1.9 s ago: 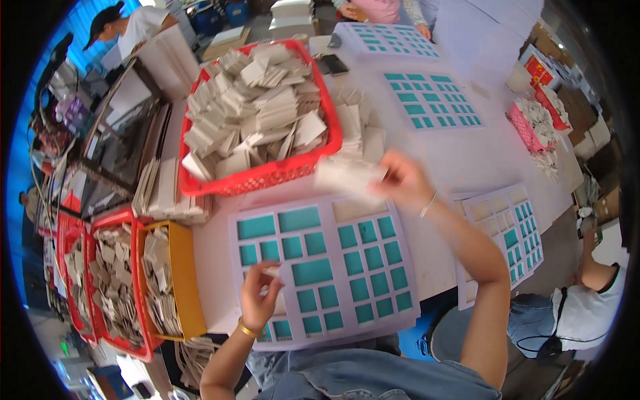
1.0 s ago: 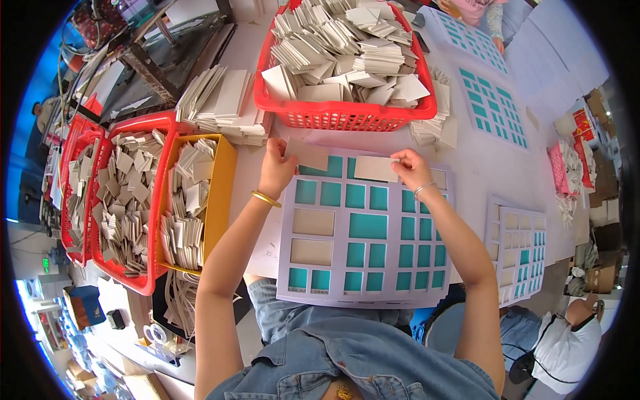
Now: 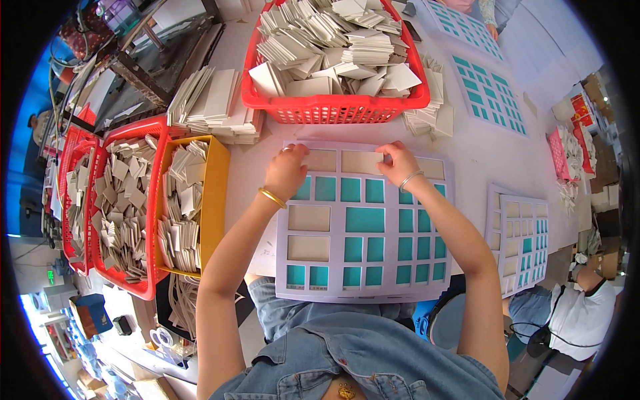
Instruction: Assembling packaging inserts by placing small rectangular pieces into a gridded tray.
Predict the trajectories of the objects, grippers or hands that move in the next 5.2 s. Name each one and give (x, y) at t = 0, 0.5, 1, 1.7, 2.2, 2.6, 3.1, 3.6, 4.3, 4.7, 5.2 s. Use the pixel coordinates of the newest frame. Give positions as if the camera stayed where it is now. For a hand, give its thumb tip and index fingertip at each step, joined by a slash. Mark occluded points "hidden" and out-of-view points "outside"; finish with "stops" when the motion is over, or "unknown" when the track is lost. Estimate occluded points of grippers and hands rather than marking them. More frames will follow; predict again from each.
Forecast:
small cardboard square: hidden hidden hidden hidden (117, 211) (149, 202) (305, 198) (303, 184) stops
small cardboard square: hidden hidden hidden hidden hidden (160, 171) (353, 181) (333, 184) (333, 182) hidden hidden
left hand: (301, 166)/(303, 152) (276, 178)/(286, 165) (123, 205)/(119, 199) (154, 196)/(141, 187) (112, 212)/(108, 211) (139, 207)/(136, 199) (299, 192)/(300, 184) (297, 175)/(300, 169) (287, 216)/(297, 209) (123, 220)/(118, 213) (137, 196)/(135, 191)
right hand: (377, 164)/(377, 153) (376, 167)/(367, 163) (299, 150)/(298, 146) (162, 188)/(157, 179) (154, 198)/(152, 195) (160, 166)/(157, 157) (360, 177)/(359, 172) (337, 175)/(335, 171) (342, 187)/(336, 185) (349, 183)/(338, 183) (157, 180)/(156, 175)

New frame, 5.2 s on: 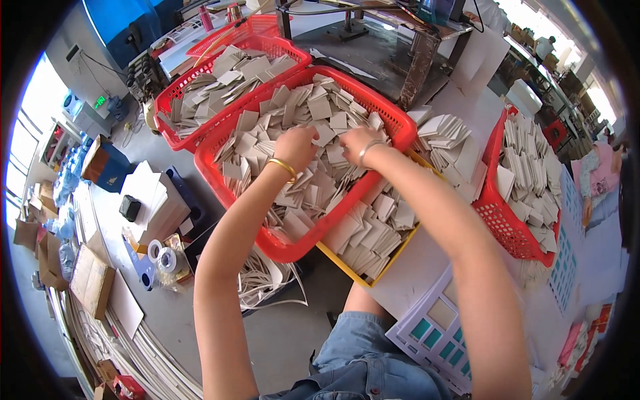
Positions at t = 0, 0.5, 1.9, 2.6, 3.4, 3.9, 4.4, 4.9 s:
small cardboard rectangle: hidden hidden hidden hidden hidden (391, 195) (406, 323) (409, 322)
small cardboard rectangle: hidden hidden hidden hidden (406, 186) (456, 240) (419, 335) (419, 333)
left hand: (314, 146)/(315, 139) (319, 142)/(320, 135) (478, 272)/(480, 272) (466, 296)/(477, 295) (392, 218)/(394, 205) (399, 190)/(399, 186) (414, 317)/(418, 315) (419, 317)/(421, 315)
right hand: (346, 153)/(344, 147) (334, 159)/(335, 151) (495, 291)/(494, 290) (483, 303)/(481, 299) (411, 194)/(417, 182) (465, 237)/(471, 233) (431, 336)/(435, 334) (429, 333)/(434, 329)

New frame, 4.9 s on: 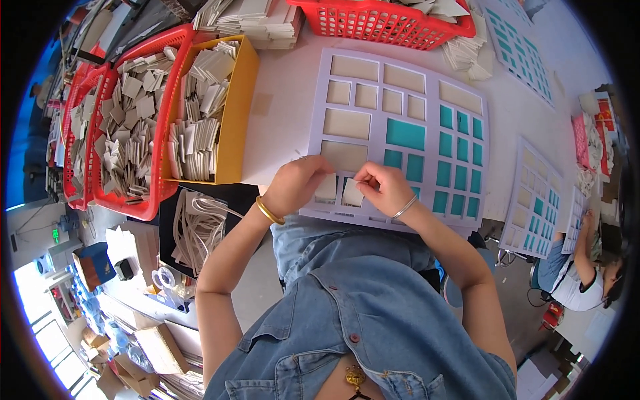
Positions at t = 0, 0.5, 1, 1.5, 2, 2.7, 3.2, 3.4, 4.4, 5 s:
lavender gridded tray: (403, 137) (403, 137) (403, 137) (414, 151) (551, 196) (557, 188) stops
long cardboard rectangle: (354, 68) (354, 68) (354, 68) (357, 74) (518, 138) (536, 152) stops
long cardboard rectangle: (404, 78) (404, 78) (404, 78) (409, 84) (545, 143) (548, 159) stops
small cardboard square: (338, 92) (338, 92) (338, 92) (344, 98) (517, 165) (531, 171) stops
small cardboard square: (366, 96) (366, 96) (366, 96) (373, 102) (532, 166) (538, 174) stops
small cardboard square: (392, 101) (392, 101) (392, 101) (400, 107) (545, 167) (544, 178) stops
small cardboard square: (416, 107) (416, 107) (416, 107) (424, 113) (557, 169) (550, 180) stops
small cardboard rectangle: (325, 187) (328, 190) (327, 186) (342, 205) (518, 255) hidden hidden hidden hidden hidden
small cardboard rectangle: (353, 192) (351, 191) (351, 189) (375, 205) (531, 252) hidden hidden hidden hidden hidden
long cardboard rectangle: hidden hidden hidden hidden hidden hidden outside (426, 52) (476, 98) (487, 97)
left hand: (324, 176)/(327, 173) (319, 189)/(325, 185) (305, 196)/(301, 183) (324, 228)/(327, 188) (335, 197)/(342, 177) (251, 10)/(243, 11) outside (339, 73)/(340, 60) (346, 86)/(348, 73) (322, 89)/(319, 70)
right hand: (359, 186)/(361, 180) (359, 192)/(356, 184) (392, 246)/(384, 240) (429, 218)/(420, 209) (558, 256)/(555, 249) (456, 79)/(455, 65) (377, 89)/(369, 69) (414, 89)/(419, 68) (467, 114)/(470, 115) (473, 101)/(476, 96)

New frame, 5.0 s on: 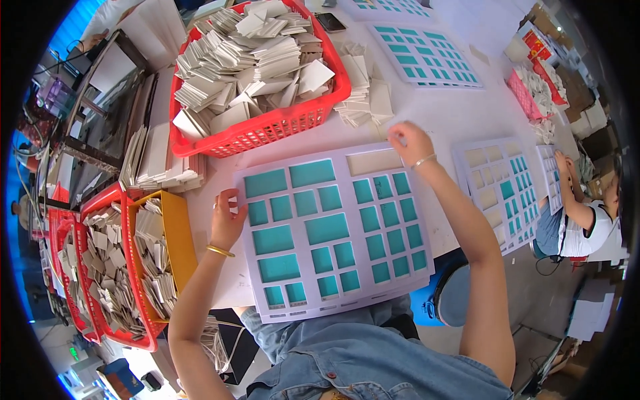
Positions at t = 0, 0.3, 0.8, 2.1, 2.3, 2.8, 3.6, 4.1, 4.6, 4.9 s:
long cardboard rectangle: (380, 99) (380, 99) (381, 99) (329, 169) (328, 170) (324, 171) hidden hidden hidden hidden
small cardboard square: hidden hidden hidden hidden hidden hidden hidden hidden (110, 249) (173, 222)
small cardboard square: hidden hidden hidden hidden hidden hidden hidden hidden (113, 245) (181, 212)
left hand: (245, 207)/(236, 191) (253, 207)/(245, 191) (252, 210)/(246, 193) (264, 180)/(260, 168) (261, 179)/(256, 169) (264, 184)/(266, 175) (136, 251)/(133, 246) (130, 252)/(121, 252) (105, 241)/(107, 235) (167, 218)/(172, 218)
right hand: (389, 147)/(390, 140) (384, 110)/(380, 84) (389, 109)/(378, 97) (344, 168)/(340, 153) (343, 167)/(340, 154) (343, 169)/(340, 161) (293, 175)/(295, 171) (129, 246)/(127, 238) (114, 233)/(114, 223) (190, 195)/(195, 185)

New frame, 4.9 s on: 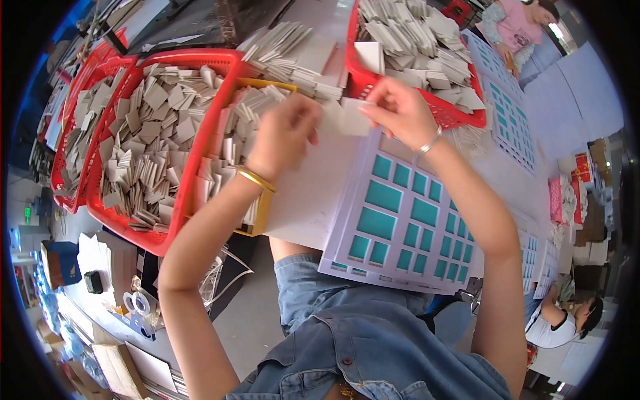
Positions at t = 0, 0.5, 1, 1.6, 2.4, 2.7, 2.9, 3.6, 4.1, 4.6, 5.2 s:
small cardboard square: (328, 120) (376, 168) (373, 169) (381, 168) stops
small cardboard square: (355, 117) (402, 176) (393, 175) (401, 175) stops
small cardboard square: hidden hidden hidden hidden (155, 108) (197, 84) (346, 130) (411, 184) (414, 185) (419, 185) (419, 185)
small cardboard square: hidden hidden hidden hidden (175, 96) (231, 88) (389, 119) (435, 190) stops
left hand: (318, 112)/(316, 117) (373, 154)/(376, 152) (368, 172)/(371, 168) (152, 120)/(146, 114) (154, 107)/(149, 103) (189, 86)/(181, 75) (329, 128)/(331, 111) (411, 174)/(413, 171) (399, 186)/(408, 187) (256, 115)/(263, 106) (258, 107)/(257, 101)
right hand: (362, 110)/(372, 106) (405, 171)/(406, 167) (395, 178)/(397, 176) (371, 145)/(377, 145) (191, 122)/(189, 118) (247, 80)/(249, 72) (400, 114)/(398, 105) (435, 187)/(434, 182) (428, 195)/(432, 196) (408, 165)/(412, 166) (343, 78)/(347, 79)

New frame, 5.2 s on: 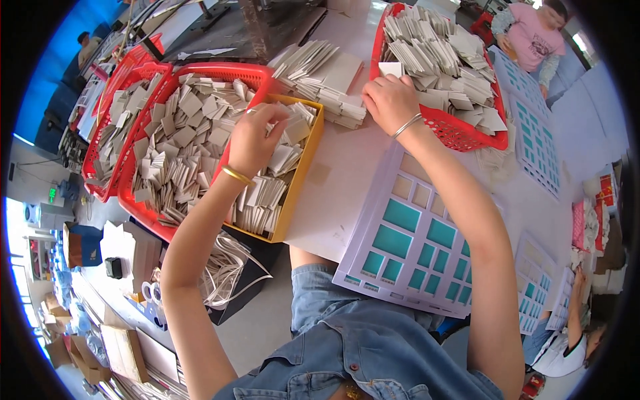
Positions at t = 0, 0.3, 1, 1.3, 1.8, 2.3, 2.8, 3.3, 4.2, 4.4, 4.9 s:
small cardboard rectangle: (319, 174) (319, 174) (319, 174) (319, 174) (319, 174) (319, 174) (319, 174) (319, 174) (318, 177) (344, 190) (414, 233)
wide cardboard rectangle: (391, 69) (391, 69) (393, 73) (394, 75) (402, 206) (389, 239) stops
wide cardboard rectangle: hidden hidden hidden (447, 83) (457, 193) (419, 215) (403, 213) stops
left hand: (284, 121)/(284, 115) (307, 118)/(307, 115) (380, 77)/(383, 57) (380, 74)/(378, 65) (381, 198)/(389, 183) (377, 234)/(383, 219) (378, 231)/(387, 218) (345, 237)/(352, 225) (280, 128)/(280, 119) (292, 132)/(289, 119) (285, 117)/(289, 99)
right hand: (367, 96)/(371, 97) (418, 112)/(422, 111) (434, 94)/(434, 93) (447, 78)/(449, 79) (462, 204)/(463, 185) (424, 214)/(425, 207) (412, 212)/(411, 207) (407, 218)/(409, 219) (317, 175)/(323, 166) (345, 189)/(351, 180) (418, 232)/(426, 229)

